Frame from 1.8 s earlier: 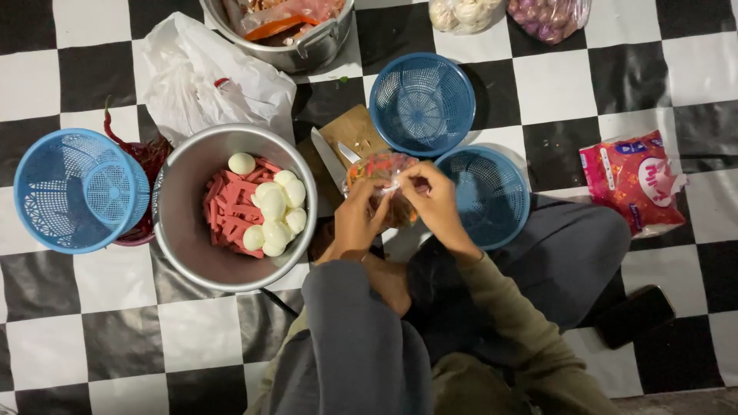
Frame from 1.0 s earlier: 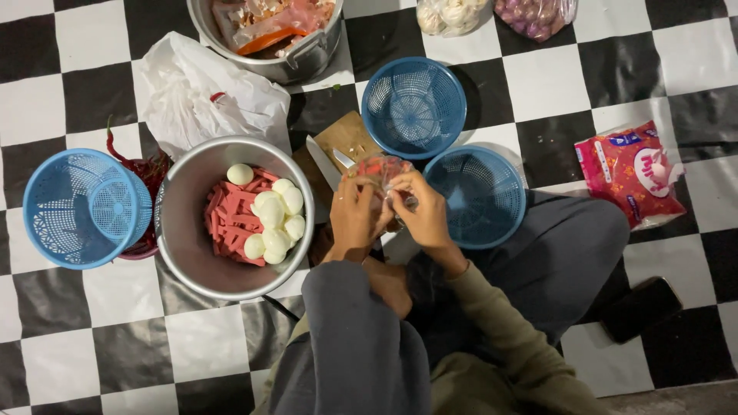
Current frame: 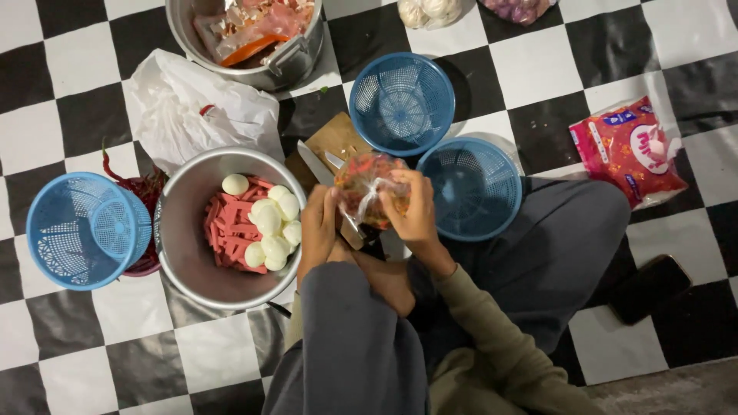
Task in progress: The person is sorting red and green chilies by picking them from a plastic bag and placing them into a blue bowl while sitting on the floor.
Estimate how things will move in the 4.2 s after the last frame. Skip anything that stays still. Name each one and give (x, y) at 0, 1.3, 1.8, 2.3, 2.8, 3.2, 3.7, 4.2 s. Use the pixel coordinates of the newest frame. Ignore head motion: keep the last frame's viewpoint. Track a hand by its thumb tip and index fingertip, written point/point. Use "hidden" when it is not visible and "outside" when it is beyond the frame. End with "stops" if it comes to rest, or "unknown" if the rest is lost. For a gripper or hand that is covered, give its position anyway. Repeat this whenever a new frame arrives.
left hand: (335, 190)/(341, 207) (313, 195)/(289, 179) (320, 203)/(296, 170) (332, 210)/(338, 181) (344, 211)/(343, 178) (348, 227)/(351, 198) (369, 203)/(365, 198) (349, 205)/(357, 214)
right hand: (380, 194)/(393, 175) (423, 197)/(427, 181) (366, 221)/(368, 181) (368, 196)/(359, 200) (370, 199)/(364, 187) (391, 195)/(381, 182) (378, 188)/(367, 176) (424, 175)/(411, 148)

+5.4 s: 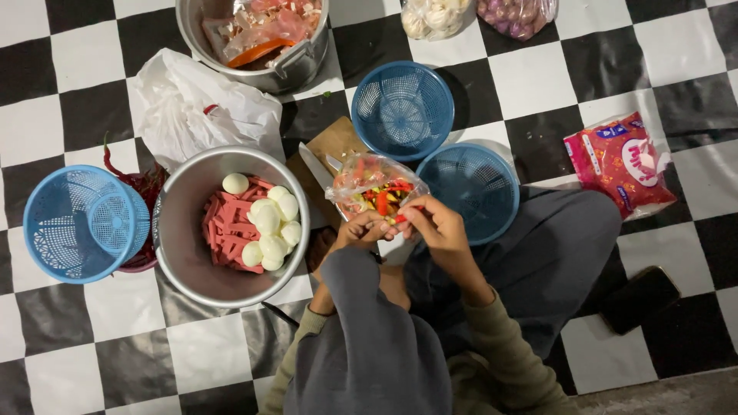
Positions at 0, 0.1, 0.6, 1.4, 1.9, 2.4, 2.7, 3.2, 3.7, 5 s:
small red chili: (399, 218) (404, 216) (446, 185) stops
orange-red chili: hidden hidden (411, 220) (463, 202) (460, 213) (456, 223) stops
small red chili: hidden hidden hidden hidden hidden (385, 213) (401, 206) (446, 192) (435, 187) (435, 187)
left hand: (387, 224)/(389, 221) (388, 222)/(389, 220) (397, 253)/(406, 241) (388, 199)/(383, 191) (380, 195)/(372, 190) (391, 209)/(388, 203) (387, 212)/(390, 203) (367, 196)/(367, 191) (368, 203)/(357, 182) (404, 224)/(405, 217)
right hand: (407, 208)/(400, 211) (413, 205)/(402, 208) (399, 227)/(400, 221) (455, 198)/(452, 198) (459, 205)/(458, 194) (380, 218)/(385, 189) (404, 206)/(399, 191) (448, 195)/(444, 185) (436, 206)/(432, 197) (421, 208)/(420, 205)

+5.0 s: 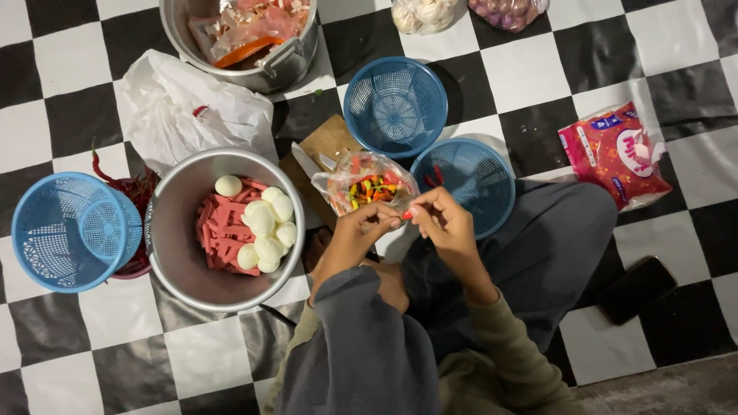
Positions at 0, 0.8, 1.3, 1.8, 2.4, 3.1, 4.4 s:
clear plastic bag of chilies: (369, 187) (377, 193) (376, 201) (372, 199) (372, 199) (373, 200) (367, 196)
small red chili: (406, 216) (468, 202) (453, 196) (438, 190) stops
yellow-green chili: hidden hidden hidden (458, 229) (431, 253) hidden (453, 190)
left hand: (398, 224)/(399, 216) (367, 193)/(365, 186) (386, 197)/(371, 194) (425, 244)/(425, 226) (425, 260)/(424, 268) (375, 206)/(379, 191) (400, 245)/(397, 247)
right hand: (415, 207)/(414, 204) (460, 202)/(459, 199) (450, 219)/(448, 208) (439, 238)/(434, 229) (438, 257)/(431, 257) (448, 229)/(440, 226) (405, 237)/(406, 235)

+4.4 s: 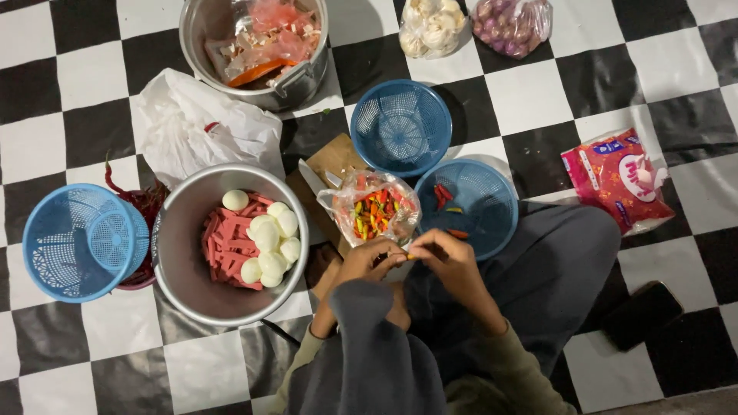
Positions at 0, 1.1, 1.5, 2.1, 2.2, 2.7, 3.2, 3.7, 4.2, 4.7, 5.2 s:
small yellow chili: (409, 255) (461, 227) (411, 234) (434, 219) stops
small orange chili: hidden hidden hidden (410, 247) (411, 247) (444, 239) (452, 214) (460, 192) stops
left hand: (405, 257)/(402, 259) (366, 219)/(357, 218) (400, 235)/(396, 233) (407, 242)/(404, 252) (402, 241)/(403, 247) (381, 225)/(385, 222) (385, 211)/(370, 200) (411, 265)/(409, 257) (415, 270)/(419, 267) (375, 206)/(364, 201) (370, 220)/(376, 217)
right hand: (410, 250)/(411, 247) (467, 225)/(467, 220) (415, 240)/(418, 221) (421, 242)/(414, 238) (413, 249)/(410, 245) (439, 243)/(444, 243) (465, 238)/(463, 233) (417, 250)/(418, 238) (432, 263)/(430, 262) (428, 218)/(427, 213) (407, 212)/(414, 212)

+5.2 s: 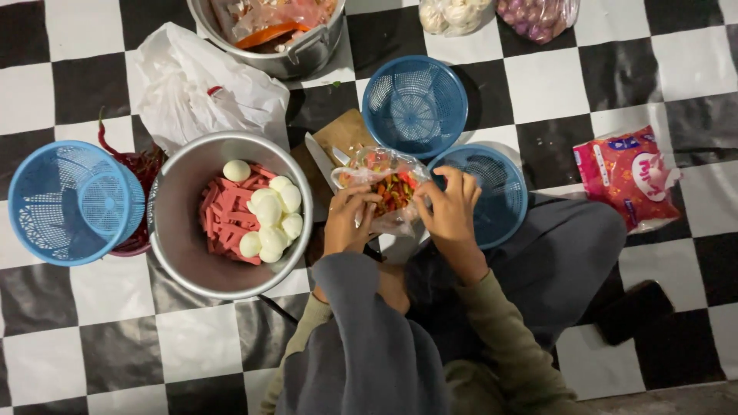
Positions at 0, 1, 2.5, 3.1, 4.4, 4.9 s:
long red chili: hidden (426, 200) (454, 235) (454, 236) (459, 177) (459, 177)
left hand: (377, 202)/(383, 199) (394, 212)/(392, 203) (412, 236)/(411, 227) (413, 234)/(412, 230) (402, 191)/(400, 187) (399, 197)/(393, 188)
right hand: (414, 196)/(422, 197) (445, 197)/(440, 196) (419, 226)/(415, 221) (422, 225)/(420, 227) (446, 226)/(438, 216) (417, 200)/(413, 179)

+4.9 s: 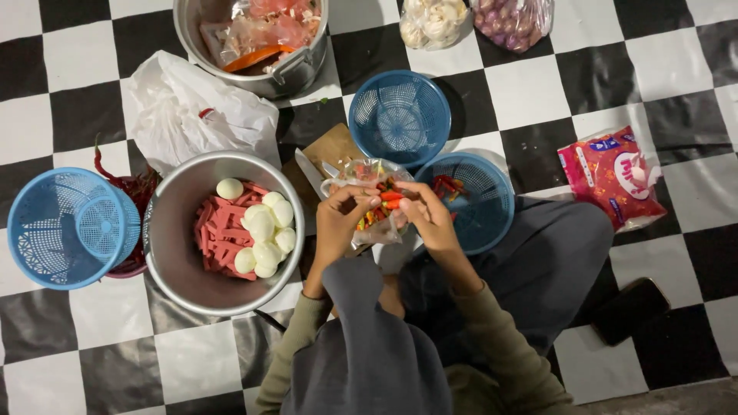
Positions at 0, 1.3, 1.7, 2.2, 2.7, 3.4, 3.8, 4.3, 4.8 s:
black smartphone: (630, 311) (630, 311) (630, 311) (630, 311) (630, 311) (646, 295) (638, 302) stops
bright orange-red chili: (392, 198) (402, 209) (407, 207) (408, 212) (472, 197) stops
left hand: (384, 200)/(378, 192) (387, 204)/(383, 196) (393, 209)/(393, 201) (393, 210)/(391, 205) (364, 205)/(366, 192) (384, 217)/(378, 198) (377, 212)/(373, 207) (398, 216)/(396, 209) (401, 229)/(395, 224)
right hand: (402, 202)/(398, 182) (410, 210)/(422, 189) (400, 207)/(405, 200) (404, 213)/(409, 206) (460, 199)/(462, 189) (640, 286)/(668, 288) (616, 289)/(631, 297) (555, 202)/(563, 191) (401, 232)/(403, 221)

